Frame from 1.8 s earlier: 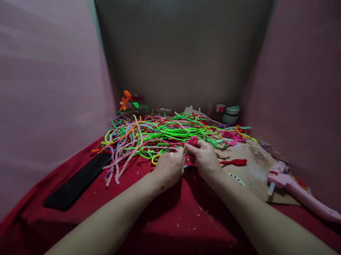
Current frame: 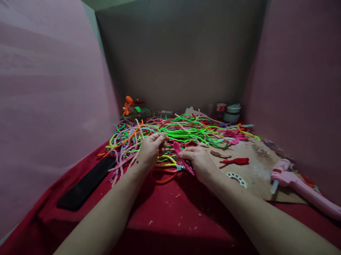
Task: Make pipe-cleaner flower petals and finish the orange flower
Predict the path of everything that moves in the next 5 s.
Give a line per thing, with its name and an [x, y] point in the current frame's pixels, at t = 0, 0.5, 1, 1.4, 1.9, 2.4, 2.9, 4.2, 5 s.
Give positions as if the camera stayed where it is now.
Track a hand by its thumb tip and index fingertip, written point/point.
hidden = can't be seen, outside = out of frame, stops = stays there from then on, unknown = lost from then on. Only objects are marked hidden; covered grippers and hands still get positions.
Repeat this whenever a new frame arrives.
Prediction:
pink pipe-cleaner petal: [181, 156] [180, 153] [180, 149] [179, 142] [211, 116] hidden hidden hidden hidden
left hand: [169, 134]/[169, 139] [178, 141]/[176, 144] [182, 144]/[178, 151] [185, 148]/[182, 151] [209, 124]/[205, 128] [225, 130]/[220, 129] [222, 127]/[220, 127] [223, 133]/[221, 134] [187, 127]/[186, 127]
right hand: [179, 155]/[183, 159] [177, 156]/[183, 164] [178, 155]/[182, 163] [178, 152]/[179, 160] [172, 167]/[167, 169] [176, 162]/[170, 158] [177, 163]/[169, 158] unknown

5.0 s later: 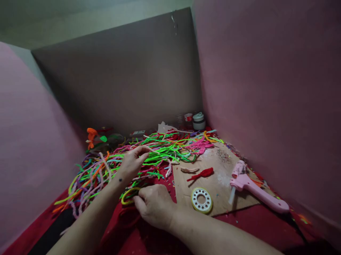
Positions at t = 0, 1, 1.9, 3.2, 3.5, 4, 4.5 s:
left hand: [150, 154]/[151, 153] [144, 170]/[147, 171] [146, 172]/[147, 163] [146, 172]/[148, 158] stops
right hand: [136, 199]/[139, 203] [136, 205]/[143, 214] [135, 205]/[144, 215] [175, 137]/[176, 136] [171, 137]/[173, 138] [174, 131]/[175, 133] [176, 131]/[178, 133]

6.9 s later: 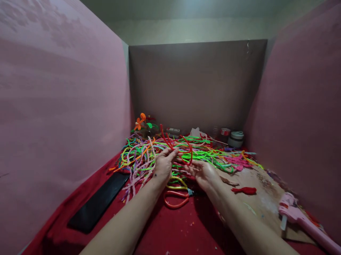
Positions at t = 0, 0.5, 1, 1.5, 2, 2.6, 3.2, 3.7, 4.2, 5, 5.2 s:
red pipe cleaner: [169, 145] [176, 151] [186, 157] [182, 160] [186, 161] [185, 162] [194, 156] [188, 159] stops
left hand: [179, 151]/[177, 151] [188, 157]/[186, 156] [190, 158]/[188, 159] [190, 161]/[187, 161] [187, 153]/[187, 159] [188, 152]/[185, 157] [191, 159]/[190, 156] [196, 164]/[193, 167] [192, 159]/[191, 161] [195, 161]/[191, 167] [195, 163]/[189, 167]
right hand: [193, 161]/[196, 160] [199, 158]/[197, 159] [194, 164]/[190, 165] [189, 171]/[191, 181] [187, 173]/[192, 182] [189, 175]/[188, 179] [196, 165]/[195, 173] [193, 168]/[193, 176] [191, 173]/[189, 173] [191, 171]/[191, 177] [191, 172]/[191, 179]

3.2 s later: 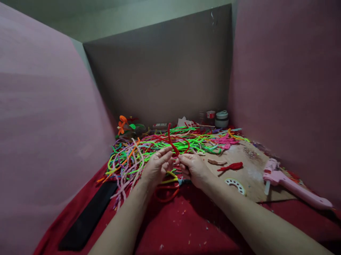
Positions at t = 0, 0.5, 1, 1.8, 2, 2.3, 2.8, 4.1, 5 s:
red pipe cleaner: [174, 148] [169, 152] [165, 150] [167, 151] [167, 151] [164, 152] [169, 153] [173, 151] [173, 156]
left hand: [171, 152]/[171, 149] [177, 155]/[176, 159] [172, 151]/[172, 154] [175, 153]/[174, 159] [176, 154]/[172, 160] [172, 153]/[167, 157] [177, 156]/[175, 160] [161, 149]/[159, 147] [172, 167]/[171, 172]
right hand: [177, 156]/[178, 164] [175, 160]/[177, 168] [175, 166]/[172, 166] [173, 164]/[175, 169] [172, 165]/[176, 171] [172, 166]/[174, 171] [174, 164]/[175, 169] [179, 161]/[180, 163] [176, 170]/[178, 177]

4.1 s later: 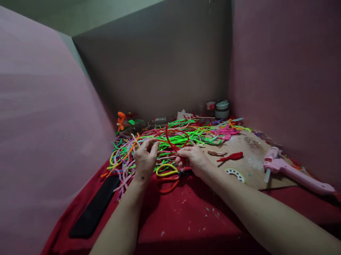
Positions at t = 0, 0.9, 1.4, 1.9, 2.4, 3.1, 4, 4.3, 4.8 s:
red pipe cleaner: [171, 145] [172, 149] [169, 154] [173, 145] [167, 145] [172, 155] [173, 165] [174, 166] [177, 154]
left hand: [159, 143]/[157, 141] [171, 160]/[170, 164] [169, 152]/[169, 150] [174, 156]/[169, 161] [170, 153]/[169, 156] [171, 158]/[172, 162] [173, 153]/[172, 158] [172, 154]/[174, 157] [178, 162]/[175, 165]
right hand: [178, 153]/[178, 155] [175, 162]/[177, 169] [174, 154]/[173, 160] [173, 159]/[173, 166] [171, 158]/[175, 163] [174, 156]/[172, 158] [172, 162]/[172, 164] [173, 164]/[173, 165] [176, 154]/[178, 155]

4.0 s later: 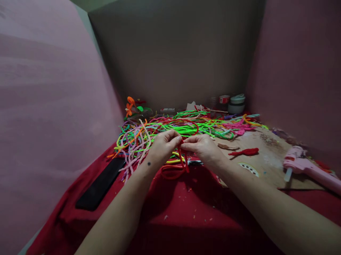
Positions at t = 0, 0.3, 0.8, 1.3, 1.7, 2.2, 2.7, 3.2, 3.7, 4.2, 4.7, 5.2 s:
red pipe cleaner: [182, 151] [182, 152] [187, 141] [188, 138] [187, 140] [186, 141] [187, 141] [189, 141] [190, 141] [190, 141] [190, 142] [182, 136]
left hand: [182, 138]/[180, 144] [182, 140]/[182, 144] [187, 148]/[183, 152] [186, 142]/[182, 143] [189, 145]/[186, 149] [188, 146]/[187, 146] [185, 137]/[181, 139] [190, 145]/[185, 147] [190, 144]/[185, 144] [191, 144]/[187, 141] [189, 146]/[187, 147] [183, 138]/[178, 138]
right hand: [181, 147]/[181, 149] [181, 149]/[181, 151] [186, 140]/[187, 142] [188, 140]/[190, 138] [186, 142]/[187, 140] [186, 143]/[185, 142] [187, 140]/[188, 142] [187, 142]/[191, 144] [187, 143]/[190, 143] [186, 139]/[189, 139] [186, 139]/[188, 139] [182, 143]/[186, 145]

